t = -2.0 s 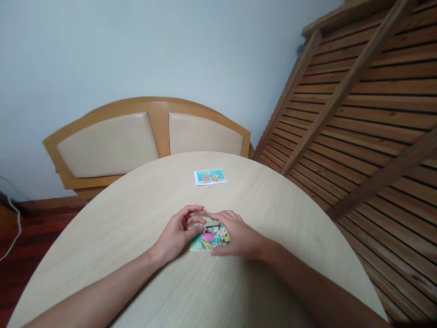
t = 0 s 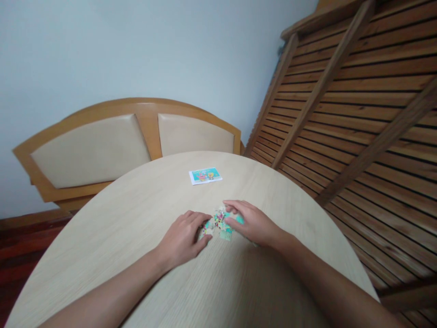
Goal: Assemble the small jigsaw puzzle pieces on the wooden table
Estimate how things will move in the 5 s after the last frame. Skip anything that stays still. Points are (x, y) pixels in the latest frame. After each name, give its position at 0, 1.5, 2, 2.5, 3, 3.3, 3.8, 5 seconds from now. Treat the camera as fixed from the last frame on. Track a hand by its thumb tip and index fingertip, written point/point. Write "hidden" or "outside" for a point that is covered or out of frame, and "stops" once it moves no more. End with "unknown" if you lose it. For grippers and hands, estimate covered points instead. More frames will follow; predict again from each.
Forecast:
small colorful jigsaw puzzle pieces: (221, 224) (212, 222) (214, 220) (216, 220) (212, 219) (210, 210) (204, 215) (214, 216)
left hand: (209, 235)/(212, 220) (196, 231)/(204, 223) (208, 225)/(210, 209) (208, 228)/(214, 223) (207, 226)/(209, 209) (204, 209)/(206, 201) (193, 226)/(199, 216) (203, 217)/(208, 213)
right hand: (225, 220)/(223, 205) (224, 220)/(219, 217) (221, 209)/(217, 208) (221, 217)/(217, 216) (210, 228)/(205, 213) (210, 204)/(205, 201) (210, 244)/(209, 206) (220, 227)/(218, 203)

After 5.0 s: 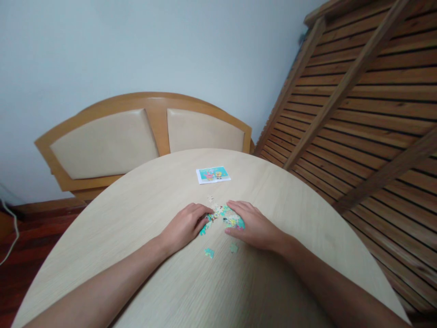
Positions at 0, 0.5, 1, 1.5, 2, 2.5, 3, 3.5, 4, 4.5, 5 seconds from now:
left hand: (209, 219)/(215, 215) (204, 207)/(203, 203) (207, 232)/(210, 223) (200, 230)/(208, 220) (208, 219)/(209, 222) (205, 244)/(211, 227) (195, 224)/(204, 221) (216, 229)/(218, 215) (218, 223)/(217, 223) (215, 216)/(213, 223) (220, 223)/(219, 224)
right hand: (226, 230)/(225, 205) (234, 208)/(227, 206) (216, 238)/(212, 227) (226, 229)/(222, 224) (226, 229)/(222, 227) (233, 217)/(226, 220) (243, 239)/(237, 221) (230, 215)/(228, 213) (217, 227)/(218, 224) (220, 224)/(224, 221) (219, 223)/(223, 221)

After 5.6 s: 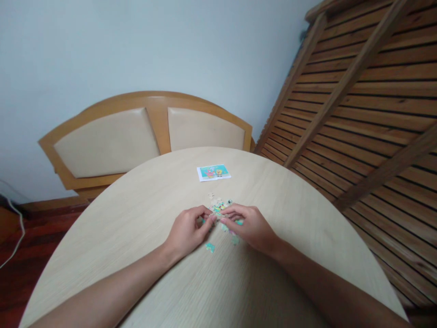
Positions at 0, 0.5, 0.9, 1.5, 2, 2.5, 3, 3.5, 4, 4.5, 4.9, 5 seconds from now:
left hand: (216, 217)/(214, 221) (215, 217)/(214, 220) (215, 220)/(218, 214) (213, 215)/(211, 228) (215, 228)/(219, 212) (206, 210)/(211, 210) (212, 225)/(217, 213) (197, 224)/(203, 211) (198, 216)/(200, 219) (206, 221)/(208, 218) (221, 236)/(225, 224) (223, 237)/(227, 226)
right hand: (220, 220)/(218, 216) (222, 214)/(223, 215) (221, 221)/(219, 216) (220, 223)/(220, 225) (233, 233)/(229, 219) (242, 205)/(239, 204) (237, 224)/(236, 225) (240, 226)/(239, 226) (243, 227)/(239, 226) (240, 227)/(240, 225) (236, 231)/(234, 226) (236, 230)/(234, 226)

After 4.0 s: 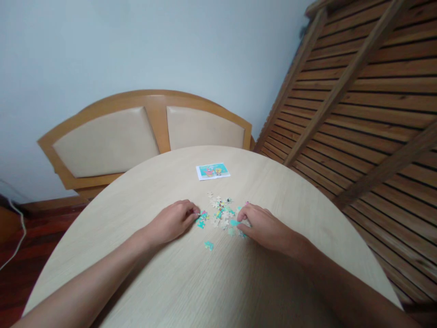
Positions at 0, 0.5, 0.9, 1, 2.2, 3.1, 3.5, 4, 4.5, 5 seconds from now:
small colorful jigsaw puzzle pieces: (221, 216) (221, 216) (225, 217) (226, 217) (225, 218) (221, 220) (218, 219) (223, 221) (219, 221) (221, 225)
left hand: (197, 215)/(199, 217) (205, 219)/(207, 216) (221, 234)/(225, 223) (222, 236)/(226, 224) (216, 228)/(221, 218) (218, 222)/(219, 222) (210, 219)/(212, 205) (206, 213)/(210, 210) (212, 220)/(217, 213) (215, 227)/(217, 221)
right hand: (242, 225)/(238, 224) (239, 225)/(239, 224) (236, 229)/(233, 225) (235, 228)/(234, 224) (235, 237)/(228, 205) (217, 226)/(218, 226) (222, 229)/(220, 199) (231, 209)/(230, 207) (220, 222)/(215, 210) (227, 232)/(224, 220)

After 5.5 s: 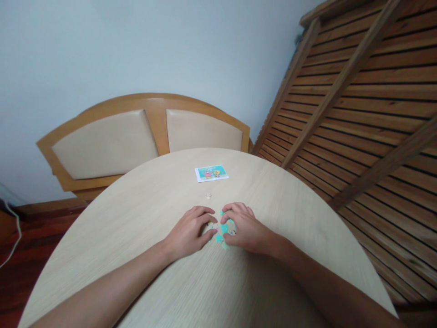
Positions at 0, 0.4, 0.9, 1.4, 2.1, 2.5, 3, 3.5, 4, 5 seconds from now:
small colorful jigsaw puzzle pieces: (221, 228) (221, 227) (220, 230) (218, 227) (220, 226) (217, 225) (219, 223) (212, 231) (208, 223) (162, 220)
left hand: (216, 230)/(219, 224) (215, 230)/(218, 224) (217, 231)/(221, 227) (217, 225)/(215, 229) (205, 215)/(204, 219) (208, 221)/(213, 209) (195, 218)/(201, 203) (204, 221)/(208, 217) (200, 208)/(199, 211) unknown
right hand: (226, 238)/(221, 225) (228, 237)/(223, 227) (219, 228)/(214, 225) (219, 218)/(215, 215) (226, 220)/(222, 209) (221, 227)/(214, 213) (236, 212)/(230, 199) (212, 248)/(208, 212) (217, 259)/(213, 206) (152, 232)/(165, 209)

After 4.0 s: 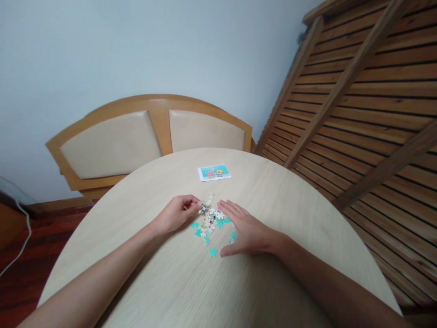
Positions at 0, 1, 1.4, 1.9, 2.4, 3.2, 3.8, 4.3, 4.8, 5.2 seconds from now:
small colorful jigsaw puzzle pieces: (211, 221) (167, 218) (160, 192) (168, 187) (165, 186) stops
right hand: (220, 256)/(216, 205) (157, 229)/(169, 207) (160, 194)/(159, 186) (210, 184)/(215, 173) (224, 197)/(227, 183) (226, 212)/(227, 194) (226, 212)/(227, 194) (224, 216)/(227, 194) (222, 217)/(227, 193) unknown

